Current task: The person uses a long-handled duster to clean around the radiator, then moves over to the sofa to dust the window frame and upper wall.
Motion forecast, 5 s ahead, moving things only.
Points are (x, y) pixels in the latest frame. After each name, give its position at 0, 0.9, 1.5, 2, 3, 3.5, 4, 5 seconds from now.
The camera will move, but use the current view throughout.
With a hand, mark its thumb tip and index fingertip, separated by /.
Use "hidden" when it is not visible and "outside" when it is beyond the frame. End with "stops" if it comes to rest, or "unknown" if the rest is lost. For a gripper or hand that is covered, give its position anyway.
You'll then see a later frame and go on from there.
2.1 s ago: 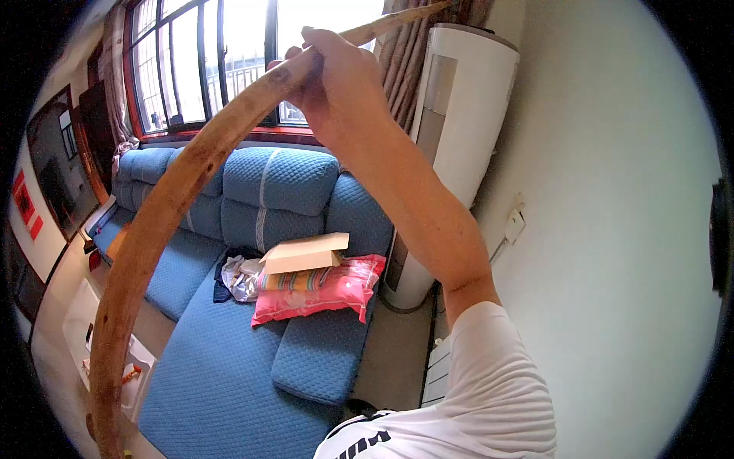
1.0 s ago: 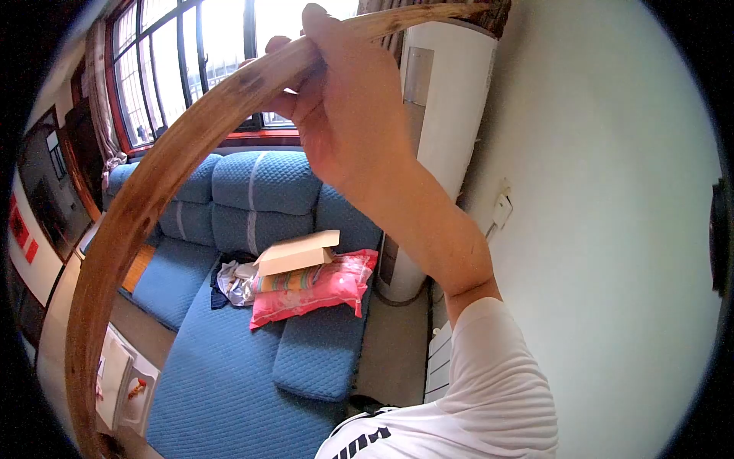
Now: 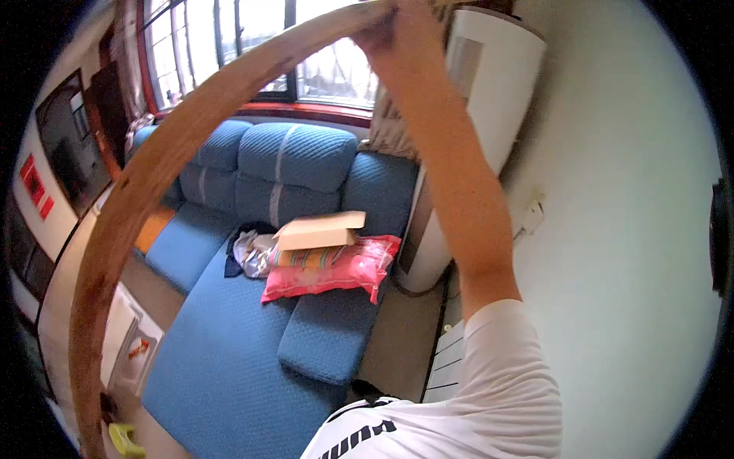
long wooden-handled duster: (315, 34) (405, 264) (405, 284) (395, 333) (386, 323) (382, 319) (381, 280) (374, 250)
right hand: outside (444, 172)/(422, 172) (410, 247)/(395, 255) (375, 325)/(373, 339) unknown

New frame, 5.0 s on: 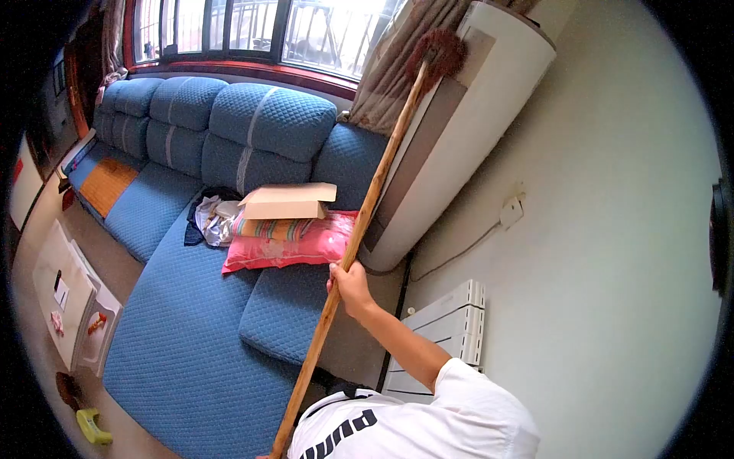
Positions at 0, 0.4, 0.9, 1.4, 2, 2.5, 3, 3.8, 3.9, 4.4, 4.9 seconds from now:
long wooden-handled duster: (358, 228) (356, 213) (341, 282) (347, 264) (340, 287) (332, 345) (338, 332) (332, 354) (332, 353) (329, 346) (329, 333)

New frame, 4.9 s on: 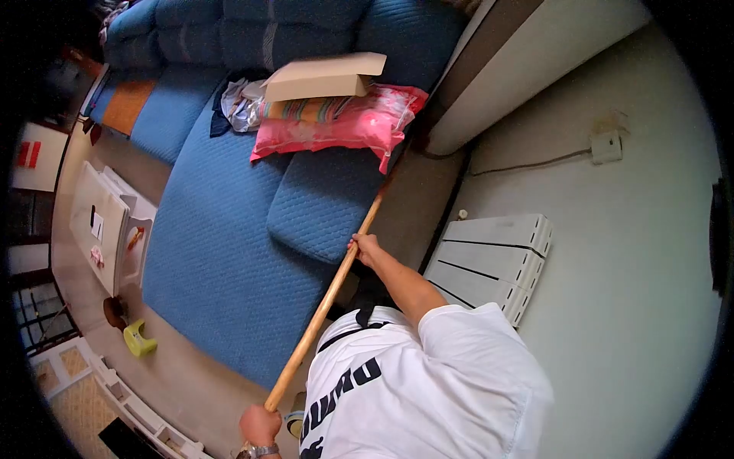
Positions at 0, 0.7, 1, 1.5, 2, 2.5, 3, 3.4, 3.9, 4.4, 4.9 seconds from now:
long wooden-handled duster: (356, 246) (359, 244) (364, 244) (366, 267) (363, 281) (350, 266) (345, 284) (345, 286) (373, 271) (372, 274) (377, 267)
left hand: (274, 414)/(268, 413) (254, 411)/(245, 415) (262, 405)/(256, 406) (264, 403)/(258, 406) (239, 415)/(236, 419) (229, 406)/(230, 412) (204, 437)/(205, 443) (225, 436)/(221, 436) (264, 408)/(261, 405) (272, 404)/(267, 404) (280, 397)/(277, 396)
right hand: (352, 235)/(351, 238) (353, 238)/(353, 238) (362, 231)/(363, 233) (366, 257)/(368, 258) (352, 277)/(352, 279) (349, 250)/(351, 252) (318, 289)/(322, 300) (329, 281)/(331, 290) (370, 259)/(372, 262) (371, 260)/(373, 262) (377, 252)/(380, 254)

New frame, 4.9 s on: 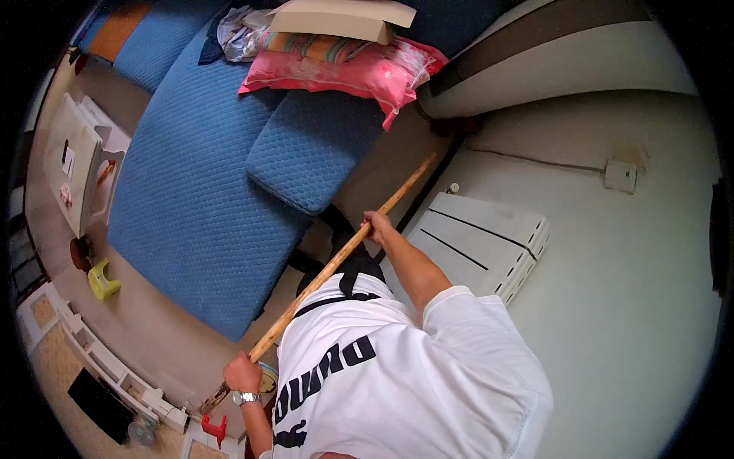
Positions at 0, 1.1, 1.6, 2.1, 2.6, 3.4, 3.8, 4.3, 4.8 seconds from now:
long wooden-handled duster: (364, 231) (329, 239) (322, 225) (324, 248) (310, 292) (322, 295) (338, 284) (364, 301) (406, 335)
left hand: (249, 363)/(246, 362) (222, 400)/(221, 402) (190, 391)/(189, 392) (215, 399)/(213, 400) (208, 410)/(207, 412) (214, 411)/(213, 413) (212, 413)/(210, 415) (214, 398)/(210, 398) (245, 354)/(238, 355)
right hand: (364, 212)/(366, 215) (339, 208)/(343, 211) (326, 204)/(327, 207) (328, 221)/(333, 225) (301, 278)/(302, 291) (322, 273)/(322, 284) (318, 286)/(319, 292) (327, 347)/(325, 352) (470, 371)/(468, 359)

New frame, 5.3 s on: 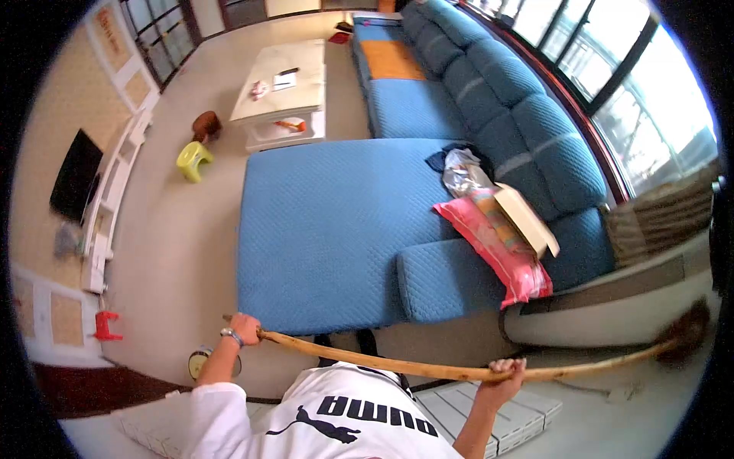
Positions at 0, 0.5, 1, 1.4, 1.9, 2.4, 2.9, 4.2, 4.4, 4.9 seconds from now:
long wooden-handled duster: (476, 374) (440, 360) (409, 340) (393, 345) (294, 353) (278, 367) (300, 358) (276, 362) (277, 362) (281, 360)
left hand: (257, 337)/(255, 334) (209, 318)/(206, 316) (222, 301)/(216, 301) (210, 313)/(207, 313) (165, 321)/(162, 319) (152, 338)/(150, 335) (130, 317)/(127, 313) (126, 289)/(126, 285) stops
right hand: (528, 362)/(519, 365) (493, 345)/(485, 355) (478, 333)/(475, 342) (455, 337)/(456, 346) (409, 349)/(405, 359) (368, 360)/(362, 370) (336, 354)/(331, 360) (288, 355)/(288, 359) (292, 357)/(292, 360) (294, 354)/(293, 356)

